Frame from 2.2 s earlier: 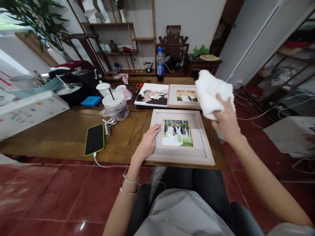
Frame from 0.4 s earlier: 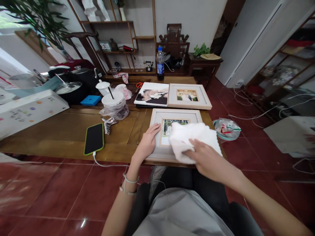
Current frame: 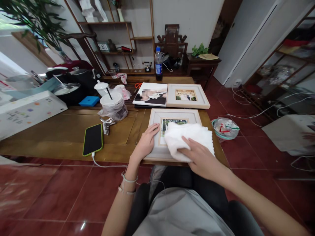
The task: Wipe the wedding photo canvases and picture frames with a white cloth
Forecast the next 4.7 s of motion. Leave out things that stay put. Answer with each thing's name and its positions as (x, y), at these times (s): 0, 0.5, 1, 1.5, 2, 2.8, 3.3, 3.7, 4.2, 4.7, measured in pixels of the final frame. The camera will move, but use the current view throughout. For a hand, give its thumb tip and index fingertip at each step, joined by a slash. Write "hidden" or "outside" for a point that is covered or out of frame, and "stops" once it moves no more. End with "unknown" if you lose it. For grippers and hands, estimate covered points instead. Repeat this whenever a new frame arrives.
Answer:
white cloth: (187, 140) (190, 114) (188, 152) (187, 110) (187, 148) (183, 116) (192, 152) (197, 104) (176, 133) (186, 138)
right hand: (195, 160)/(176, 149) (193, 126)/(178, 119) (200, 176)/(176, 168) (192, 123)/(176, 116) (197, 169)/(177, 164) (184, 130)/(170, 127) (213, 160)/(192, 158) (185, 131)/(169, 120) (166, 148)/(161, 145) (185, 155)/(176, 157)

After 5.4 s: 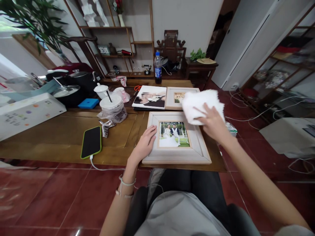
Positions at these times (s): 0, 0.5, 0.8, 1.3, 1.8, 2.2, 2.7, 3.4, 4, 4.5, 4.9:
white cloth: (202, 106) (193, 144) (193, 141) (188, 114) (188, 151) (189, 122) (186, 121) (182, 135) (183, 125) (178, 150) (179, 117)
right hand: (208, 124)/(193, 119) (200, 162)/(183, 157) (205, 159)/(185, 147) (189, 127)/(177, 120) (207, 171)/(180, 164) (196, 137)/(182, 127) (190, 137)/(175, 132) (195, 152)/(174, 145) (188, 140)/(172, 138) (199, 169)/(174, 163) (190, 130)/(174, 123)

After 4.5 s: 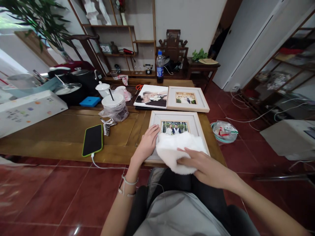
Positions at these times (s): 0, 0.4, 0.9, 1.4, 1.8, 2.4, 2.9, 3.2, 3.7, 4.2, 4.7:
white cloth: (180, 150) (180, 116) (181, 128) (180, 152) (187, 110) (182, 145) (187, 114) (165, 112) (195, 116) (196, 108) (194, 141)
right hand: (201, 169)/(175, 163) (192, 130)/(175, 123) (188, 142)/(170, 138) (198, 171)/(171, 166) (195, 125)/(178, 119) (194, 163)/(172, 165) (195, 123)/(186, 117) (176, 121)/(160, 122) (208, 127)/(192, 127) (203, 122)/(189, 117) (200, 159)/(181, 151)

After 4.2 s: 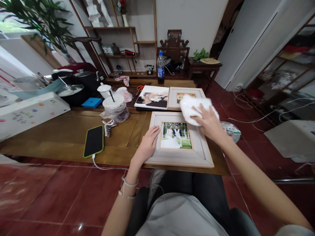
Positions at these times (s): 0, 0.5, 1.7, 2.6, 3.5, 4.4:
white cloth: (197, 109) (195, 143) (186, 157) (175, 142) (165, 112) (194, 116)
right hand: (205, 124)/(190, 118) (201, 161)/(182, 153) (204, 178)/(175, 170) (169, 160)/(162, 159) (177, 123)/(160, 122) (205, 129)/(193, 121)

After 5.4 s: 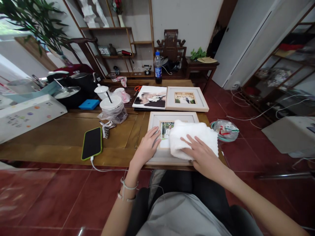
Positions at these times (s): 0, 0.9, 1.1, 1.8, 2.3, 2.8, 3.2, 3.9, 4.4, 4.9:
white cloth: (192, 138) (189, 156) (183, 152) (184, 116) (182, 154) (180, 113) (185, 143) (182, 106) (183, 142) (189, 100)
right hand: (198, 159)/(179, 150) (207, 179)/(179, 176) (204, 173)/(177, 167) (188, 129)/(174, 126) (201, 177)/(175, 171) (189, 126)/(173, 120) (194, 163)/(175, 161) (190, 121)/(172, 113) (188, 162)/(170, 161) (205, 117)/(189, 109)

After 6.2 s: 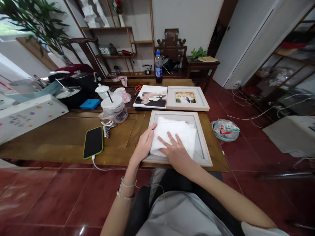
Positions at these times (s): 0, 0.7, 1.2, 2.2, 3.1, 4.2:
white cloth: (174, 136) (200, 138) (192, 115) (191, 113) (186, 143) (186, 138)
left hand: (153, 131)/(157, 125) (160, 137)/(162, 130) stops
right hand: (166, 152)/(160, 152) (216, 155)/(195, 155) (201, 125)/(185, 119) (196, 129)/(183, 118) (198, 164)/(176, 153) (197, 158)/(176, 149)

